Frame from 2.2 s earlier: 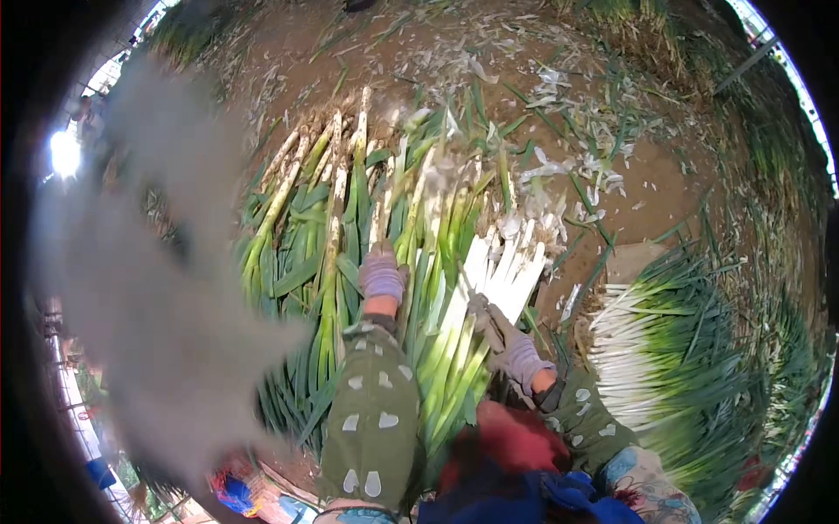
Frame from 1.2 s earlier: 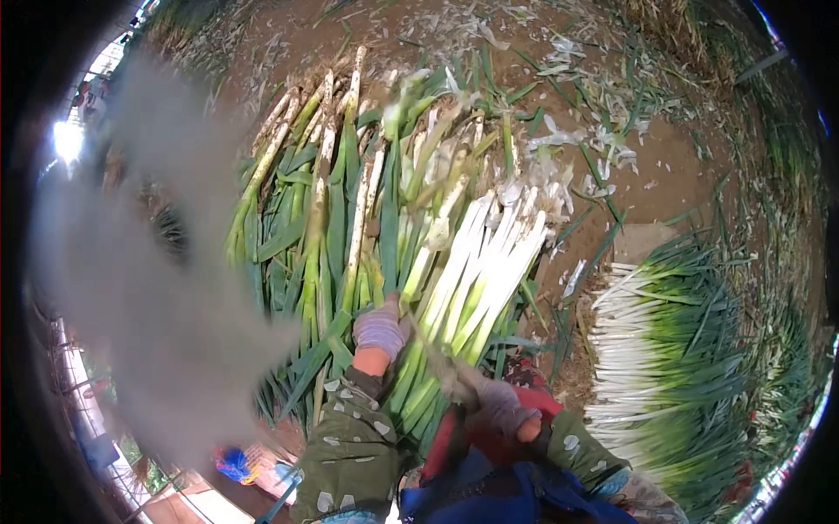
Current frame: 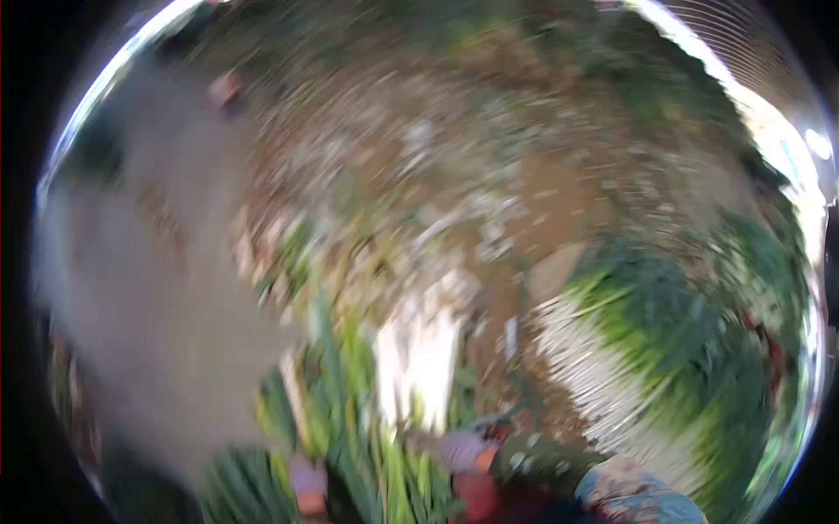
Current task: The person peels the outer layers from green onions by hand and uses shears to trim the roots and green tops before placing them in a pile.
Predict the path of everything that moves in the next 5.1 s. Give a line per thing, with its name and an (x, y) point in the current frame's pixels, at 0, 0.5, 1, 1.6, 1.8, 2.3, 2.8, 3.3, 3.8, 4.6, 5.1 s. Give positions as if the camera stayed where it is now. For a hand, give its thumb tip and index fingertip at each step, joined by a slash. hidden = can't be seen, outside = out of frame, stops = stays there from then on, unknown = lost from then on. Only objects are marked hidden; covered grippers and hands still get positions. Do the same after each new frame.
metal shears-like trimming tool: (417, 439) (436, 443) (459, 446) (438, 406) (422, 418) (432, 467) (423, 442) (426, 438) (423, 431) (385, 450) (355, 449)
green onion: (300, 419) hidden hidden (354, 388) (361, 394) (373, 424) (372, 419) (372, 417) (378, 433) (375, 417) hidden

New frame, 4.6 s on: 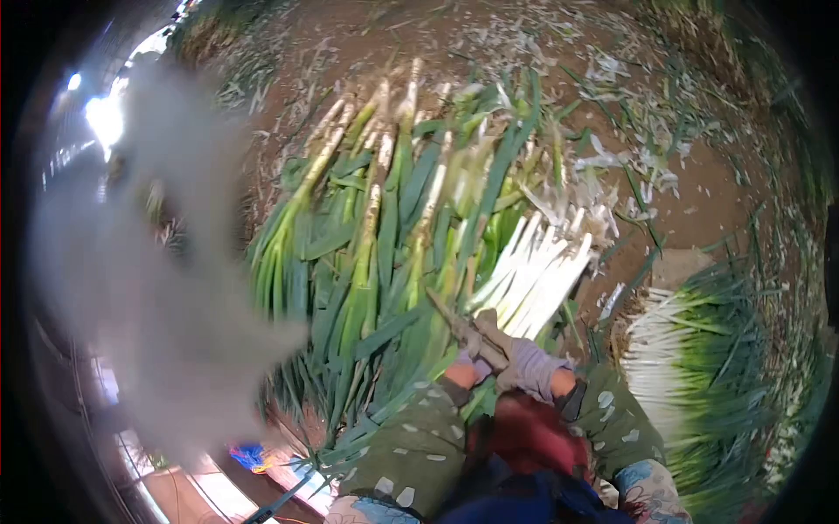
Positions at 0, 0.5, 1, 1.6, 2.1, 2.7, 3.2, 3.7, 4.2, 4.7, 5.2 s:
metal shears-like trimming tool: (469, 337) (447, 322) (502, 369) (482, 377) (518, 264) (551, 326) (514, 348) (501, 365) (508, 283) (500, 325) (472, 324)
green onion: (363, 262) (364, 237) (440, 299) (459, 299) (455, 303) (453, 284) (437, 309) (442, 319) (448, 325) (471, 334) (453, 314)
left hand: (497, 339)/(485, 311) (369, 270)/(349, 255) (429, 335)/(415, 306) (444, 334)/(429, 309) (439, 333)/(429, 307) (429, 299)/(435, 282) (435, 337)/(423, 307) (433, 348)/(436, 305) (440, 353)/(444, 312) (460, 361)/(460, 322) (424, 289)/(407, 275)
right hand: (514, 352)/(507, 304) (473, 357)/(464, 294) (501, 416)/(493, 376) (500, 399)/(506, 353) (522, 292)/(520, 260) (520, 386)/(530, 341) (500, 406)/(505, 359) (498, 410)/(491, 384) (509, 341)/(515, 290) (508, 366)/(495, 321) (495, 355)/(490, 297)

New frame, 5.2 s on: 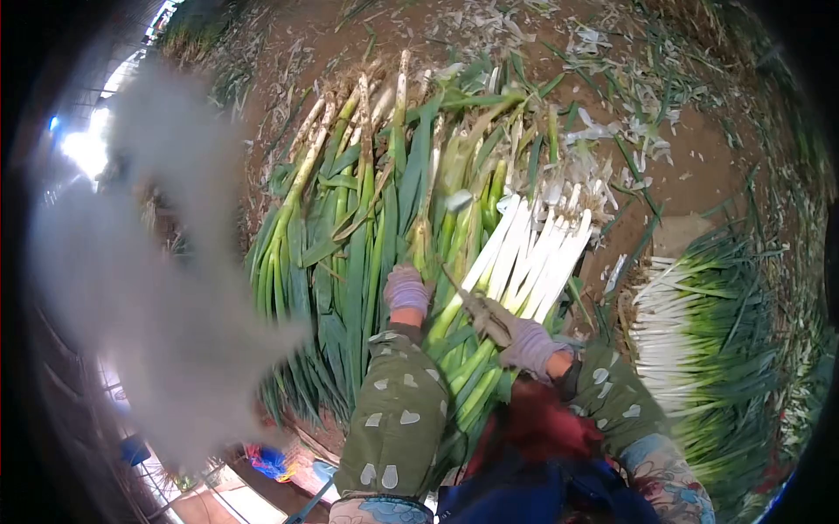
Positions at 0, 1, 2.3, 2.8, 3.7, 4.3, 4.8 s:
metal shears-like trimming tool: (480, 314) (474, 367) (489, 305) (581, 288) (461, 239) (465, 295) (522, 392)
green onion: (419, 249) (447, 310) (465, 355) (451, 334) (423, 323) hidden hidden
green onion: (397, 134) (397, 134) (397, 134) (397, 134) (397, 134) (413, 189) (444, 323)
left hand: (427, 283)/(408, 270) (452, 347)/(430, 312) (460, 387)/(440, 351) (468, 359)/(464, 325) (452, 352)/(441, 333) (409, 240)/(396, 237) (446, 378)/(409, 352)
right hand: (506, 344)/(495, 285) (500, 385)/(488, 345) (511, 323)/(507, 276) (567, 321)/(564, 276) (473, 279)/(464, 229) (480, 352)/(478, 284) (523, 436)/(516, 382)

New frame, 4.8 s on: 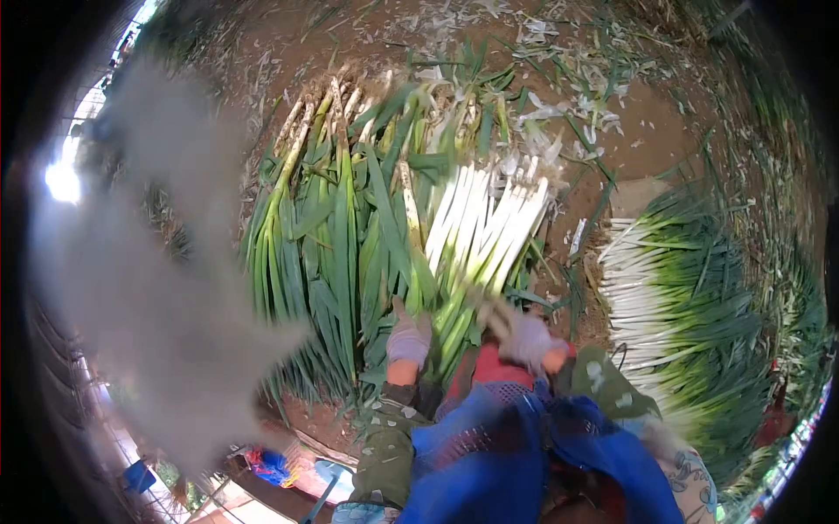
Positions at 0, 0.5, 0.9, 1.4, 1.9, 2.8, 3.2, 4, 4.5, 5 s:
metal shears-like trimming tool: (490, 314) (485, 310) (481, 338) (463, 308) (428, 288) (529, 264) (426, 258) (474, 305) (452, 294) (442, 248)
green onion: (417, 262) (417, 284) (414, 300) (403, 312) (401, 302) (441, 280) hidden hidden hidden hidden
green onion: (278, 194) (278, 194) (278, 194) (278, 194) (278, 194) (278, 194) (280, 200) (417, 260) stops
left hand: (425, 316)/(390, 298) (423, 328)/(394, 305) (416, 340)/(400, 325) (404, 357)/(412, 361) (401, 360)/(410, 363) (452, 339)/(443, 319) (275, 240)/(273, 239) (417, 294)/(397, 269) (429, 298)/(411, 277) (427, 298)/(411, 276)
right hand: (499, 357)/(484, 306) (500, 340)/(481, 296) (507, 353)/(481, 314) (483, 332)/(472, 287) (447, 306)/(437, 266) (515, 298)/(512, 247) (440, 284)/(432, 235) (484, 343)/(476, 294) (474, 335)/(466, 284) (457, 266)/(450, 234)

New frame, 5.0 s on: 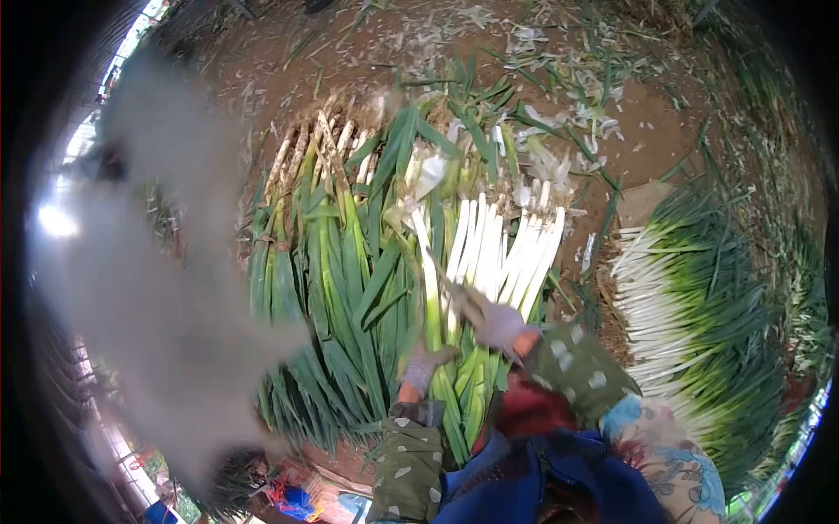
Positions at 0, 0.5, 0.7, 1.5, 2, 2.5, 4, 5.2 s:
metal shears-like trimming tool: (463, 301) (486, 260) (491, 271) (600, 312) (588, 336) (568, 419) (575, 432) hidden
green onion: (433, 308) (450, 327) (450, 324) hidden hidden hidden hidden hidden
left hand: (448, 349)/(429, 326) (464, 369)/(439, 340) (463, 370)/(441, 339) (437, 352)/(425, 326) (440, 357)/(434, 341) (471, 338)/(466, 327) (482, 351)/(475, 350) (487, 309)/(450, 288)
right hand: (481, 320)/(469, 285) (498, 306)/(483, 269) (497, 299)/(484, 264) (588, 340)/(586, 324) (587, 357)/(589, 343) (563, 425)/(569, 421) (570, 434)/(580, 433) (643, 422)/(648, 410)

